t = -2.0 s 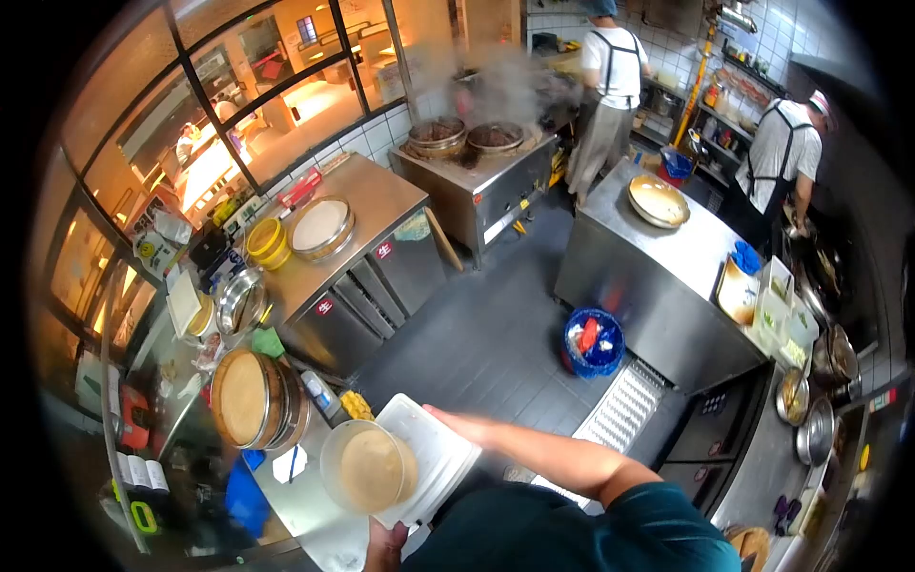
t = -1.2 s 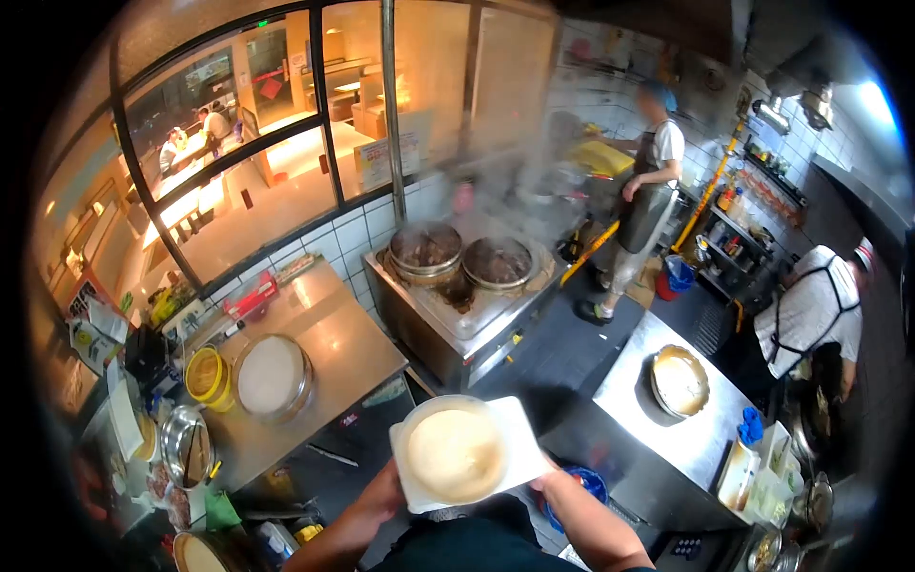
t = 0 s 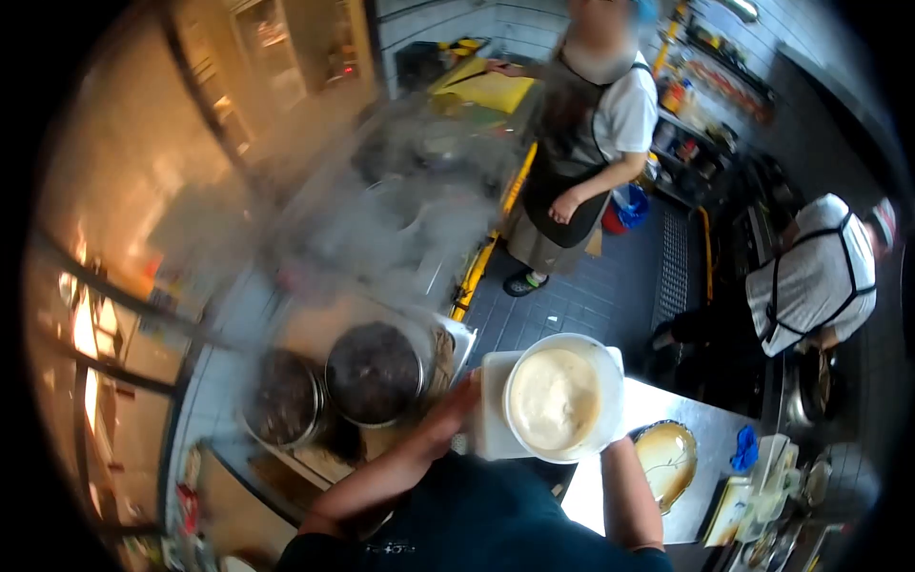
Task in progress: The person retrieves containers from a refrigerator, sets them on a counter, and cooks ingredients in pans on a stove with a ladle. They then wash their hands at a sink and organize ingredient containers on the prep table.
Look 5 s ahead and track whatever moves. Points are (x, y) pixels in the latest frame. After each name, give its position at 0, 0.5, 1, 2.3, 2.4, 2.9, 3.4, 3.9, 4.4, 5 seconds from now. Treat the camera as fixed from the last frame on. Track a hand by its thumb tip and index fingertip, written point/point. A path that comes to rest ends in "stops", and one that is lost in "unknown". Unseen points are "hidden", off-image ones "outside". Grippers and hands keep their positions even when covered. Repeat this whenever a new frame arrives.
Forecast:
round clear tub of batter: (563, 398) (615, 306) (674, 227) (645, 118) (633, 113) (571, 85) (513, 77) (497, 67) (509, 74) (520, 72)
white container of dark mushrooms: (543, 409) (632, 286) (649, 196) (645, 98) (633, 93) (581, 68) (532, 61) (517, 54) (515, 65) (517, 63)
white container of red diced meat: hidden hidden (636, 187) hidden hidden hidden hidden hidden (518, 54) (518, 55)
white container of beige chopped food: hidden hidden (627, 193) hidden hidden hidden hidden hidden (518, 59) (517, 59)
white container of yellow vegetables: hidden hidden (617, 202) hidden hidden hidden hidden hidden (518, 67) (517, 67)
translucent rectangular lid: (552, 405) (648, 262) (666, 175) (651, 82) (640, 78) (584, 54) (535, 50) (519, 43) stops
left hand: (482, 389)/(496, 371) (585, 252)/(593, 258) (635, 168)/(632, 188) (626, 94)/(623, 105) (613, 93)/(610, 103) (566, 63)/(559, 76) (525, 60)/(523, 71) (511, 47)/(511, 59) (493, 103)/(480, 108) (497, 76)/(486, 81)
right hand: (588, 376)/(570, 367) (661, 273)/(646, 269) (689, 205)/(679, 205) (656, 96)/(649, 99) (644, 90)/(636, 94) (583, 64)/(573, 68) (538, 55)/(531, 58) (517, 51)/(510, 56) (537, 56)/(532, 62) (576, 80)/(578, 89)

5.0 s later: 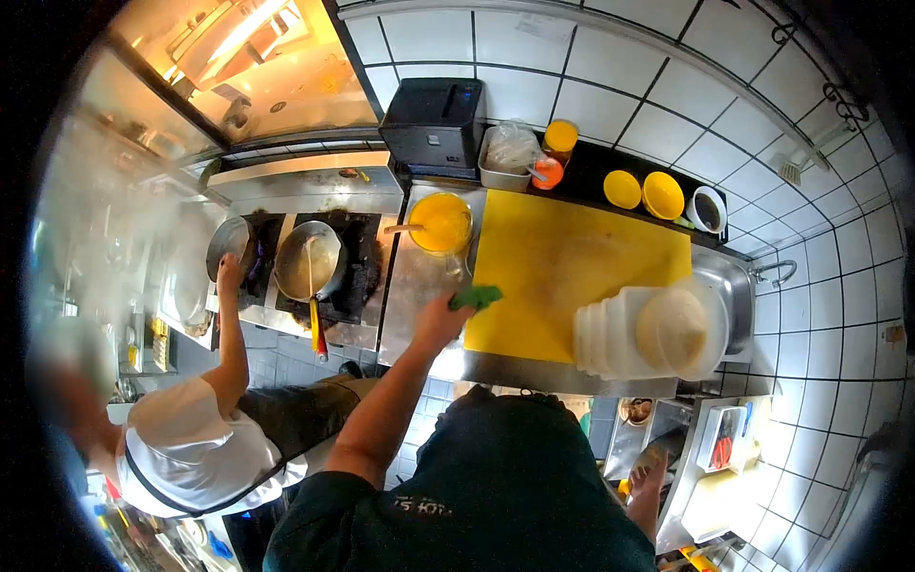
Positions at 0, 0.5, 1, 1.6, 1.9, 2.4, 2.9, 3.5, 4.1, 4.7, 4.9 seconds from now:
round clear tub of batter: (681, 329) (657, 315) (488, 288) (422, 299) stops
white container of dark mushrooms: (632, 336) (632, 336) (632, 336) (650, 330) (643, 325) (631, 332) (633, 325) (609, 311) (627, 324) (622, 325) (634, 322)
white container of red diced meat: (603, 337) (603, 337) (603, 337) (593, 334) (581, 326) (571, 331) (576, 326) (546, 318) hidden hidden hidden
white container of beige chopped food: (590, 339) (590, 339) (590, 339) (579, 336) (568, 328) (563, 331) (563, 330) (537, 322) hidden hidden hidden
white container of yellow vegetables: (579, 340) (579, 340) (579, 340) (570, 337) (558, 331) (556, 332) (554, 336) (530, 328) hidden hidden hidden
translucent rectangular lid: (658, 333) (658, 333) (658, 333) (664, 328) (650, 322) (637, 330) (641, 321) (612, 308) (620, 316) hidden hidden
green cloth: (476, 297) (525, 216) (525, 216) (525, 216) (525, 216) (528, 215) (472, 344) (434, 345) (426, 353) stops
left hand: (473, 307)/(459, 287) (658, 378)/(678, 340) (506, 355)/(488, 344) (456, 336)/(432, 304) (516, 297)/(512, 261) (538, 232)/(534, 206) (467, 361)/(469, 348) (452, 369)/(437, 343) (577, 369)/(586, 335) unknown
right hand: (666, 453)/(653, 456) (670, 416)/(665, 412) (676, 382)/(676, 368) (650, 365)/(656, 345) (665, 368)/(658, 352) (684, 446)/(670, 432) (659, 364)/(656, 351) (654, 339)/(640, 328) (667, 338)/(676, 299) (667, 345)/(670, 346) (679, 341)/(679, 346)

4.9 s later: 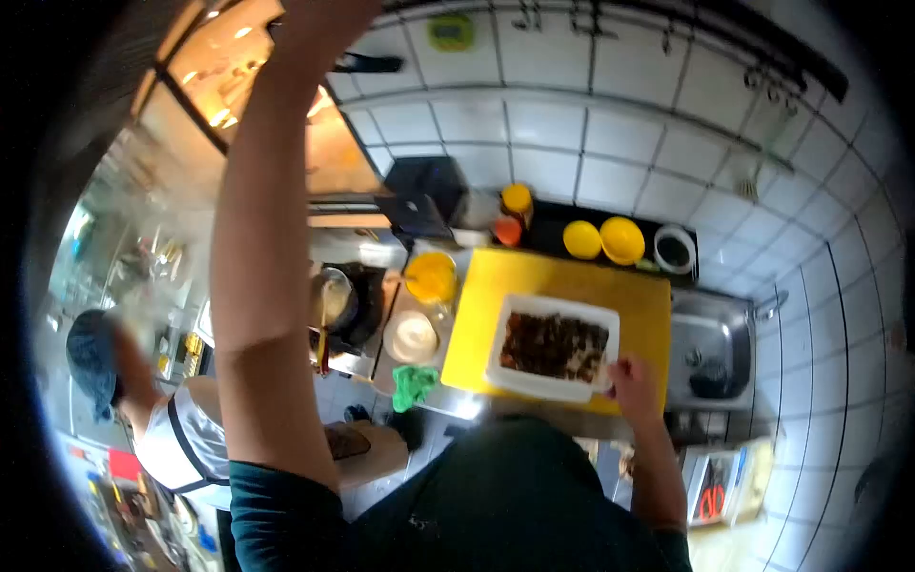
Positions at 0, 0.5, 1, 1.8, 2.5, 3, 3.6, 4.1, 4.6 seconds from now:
white container of dark mushrooms: (553, 347) (663, 323) (536, 270) stops
white container of red diced meat: hidden (547, 358) (547, 358) (546, 360) (645, 331) (596, 287) (584, 282) stops
white container of beige chopped food: hidden hidden hidden hidden (550, 360) (550, 360) (548, 362) (562, 368) (676, 345)
translucent rectangular lid: hidden (548, 351) (546, 352) (511, 181) hidden hidden hidden hidden hidden
translucent rectangular lid: hidden hidden hidden hidden (551, 356) (551, 356) (552, 357) outside hidden
left hand: outside (503, 395)/(513, 364) (493, 388)/(508, 365) (399, 229)/(410, 200) (509, 317)/(527, 284) (503, 384)/(513, 364) (505, 374)/(515, 356) (361, 59)/(375, 22) (523, 153)/(528, 108)
right hand: (611, 369)/(613, 375) (697, 355)/(697, 361) (586, 288)/(588, 290) (589, 381)/(596, 379) (680, 355)/(684, 359) (632, 295)/(637, 296) (587, 374)/(588, 371) (607, 381)/(613, 381) (705, 371)/(708, 378)

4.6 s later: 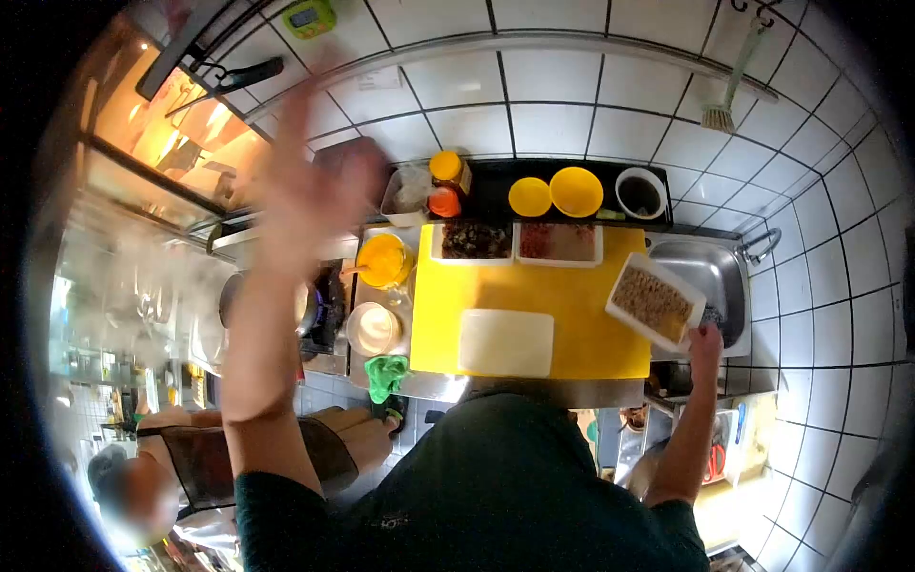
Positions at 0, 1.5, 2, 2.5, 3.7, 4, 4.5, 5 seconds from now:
white container of beige chopped food: (655, 302) (605, 244) stops
white container of yellow vegetables: (506, 345) (451, 290) stops
translucent rectangular lid: (506, 342) (455, 285) (131, 72) hidden hidden hidden hidden hidden
ladle with yellow handle: (291, 334) (291, 334) (291, 334) (291, 334) (268, 333) (264, 345) (274, 329) (260, 348)
steel saucepan with red handle: (306, 306) (306, 306) (306, 306) (306, 306) (285, 306) stops
left hand: (352, 138)/(334, 82) (420, 310)/(432, 287) (127, 157)/(107, 125) (126, 171)/(97, 140) (269, 354)/(267, 342) (269, 382)/(268, 367) (281, 363)/(280, 349) (247, 357)/(251, 352)
right hand: (693, 328)/(696, 336) (594, 338)/(604, 321) (605, 364)/(617, 347) (575, 372)/(580, 356) (289, 370)/(291, 373) (293, 363)/(300, 368) (302, 363)/(308, 369) (301, 364)/(307, 372)

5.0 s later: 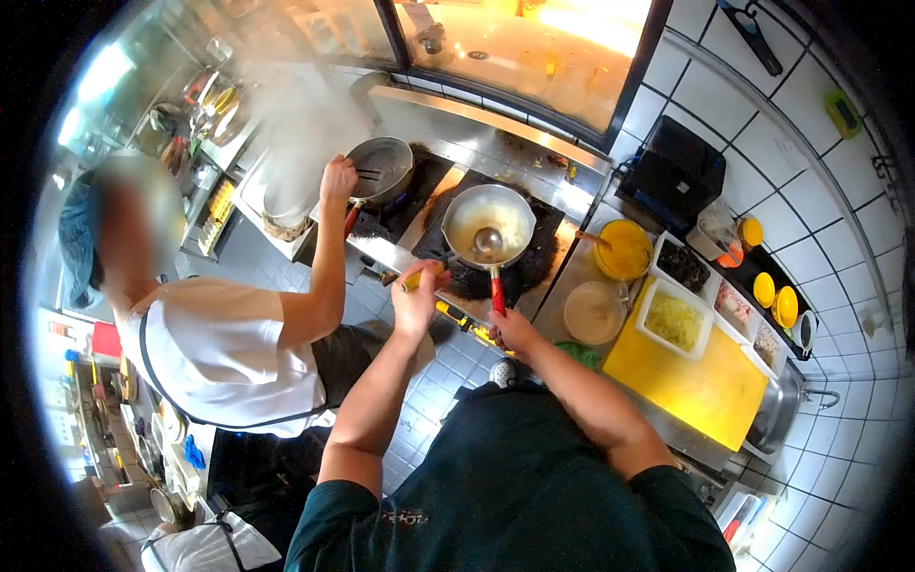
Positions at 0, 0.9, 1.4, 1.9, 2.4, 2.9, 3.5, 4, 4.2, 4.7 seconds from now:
green cloth: (580, 355) (580, 355) (580, 355) (580, 355) (580, 355) (580, 355) (561, 363) (570, 364) (600, 360) (600, 359)
ladle with yellow handle: (448, 262) (468, 261) (476, 246) (454, 257) (480, 247) (474, 254) (490, 249) (481, 274) (492, 258) (495, 264)
left hand: (432, 267)/(439, 262) (451, 270)/(455, 266) (472, 281)/(480, 266) (429, 268)/(436, 265) (476, 290)/(485, 273) (473, 311)/(487, 292) (487, 291)/(495, 277) (494, 311)/(501, 294) (509, 310)/(512, 281) (476, 366)/(449, 340)
right hand: (490, 310)/(489, 321) (491, 309)/(489, 317) (493, 307)/(494, 320) (494, 305)/(495, 318) (495, 305)/(496, 319) (499, 306)/(498, 315) (555, 364)/(570, 347) (576, 380)/(589, 359) (599, 381)/(621, 356) (591, 435)/(576, 435)

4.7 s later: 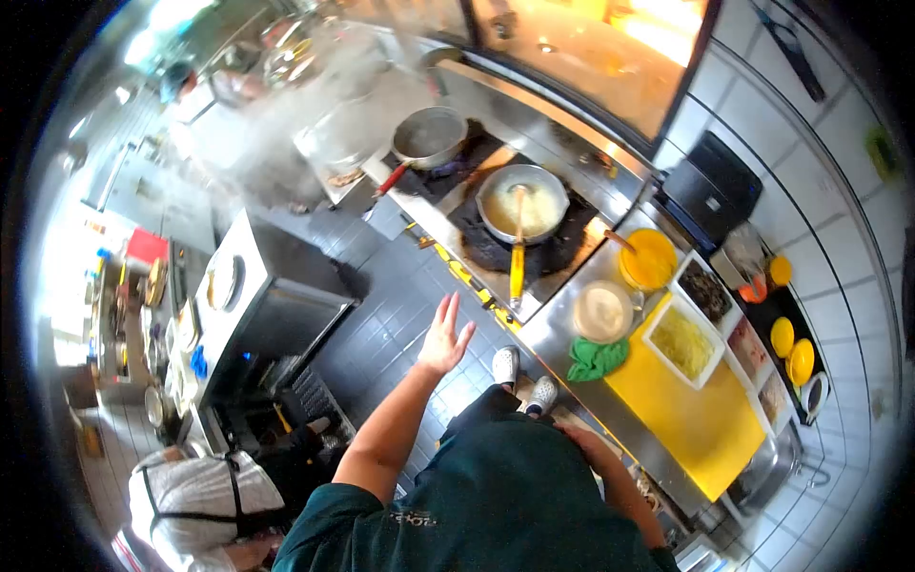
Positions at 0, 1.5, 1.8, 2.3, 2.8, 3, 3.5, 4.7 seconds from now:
left hand: (473, 329)/(455, 299) (269, 261)/(264, 254) (255, 232)/(253, 227) (241, 217)/(241, 223) (234, 216)/(235, 228) (233, 217)/(234, 227) (236, 218)/(240, 225) (188, 233)/(190, 237)
right hand: (566, 430)/(553, 427) (288, 238)/(296, 237) (265, 181)/(274, 184) (250, 145)/(258, 146) (223, 141)/(227, 145) (214, 142)/(216, 147) (204, 157)/(205, 160) (180, 169)/(184, 168)

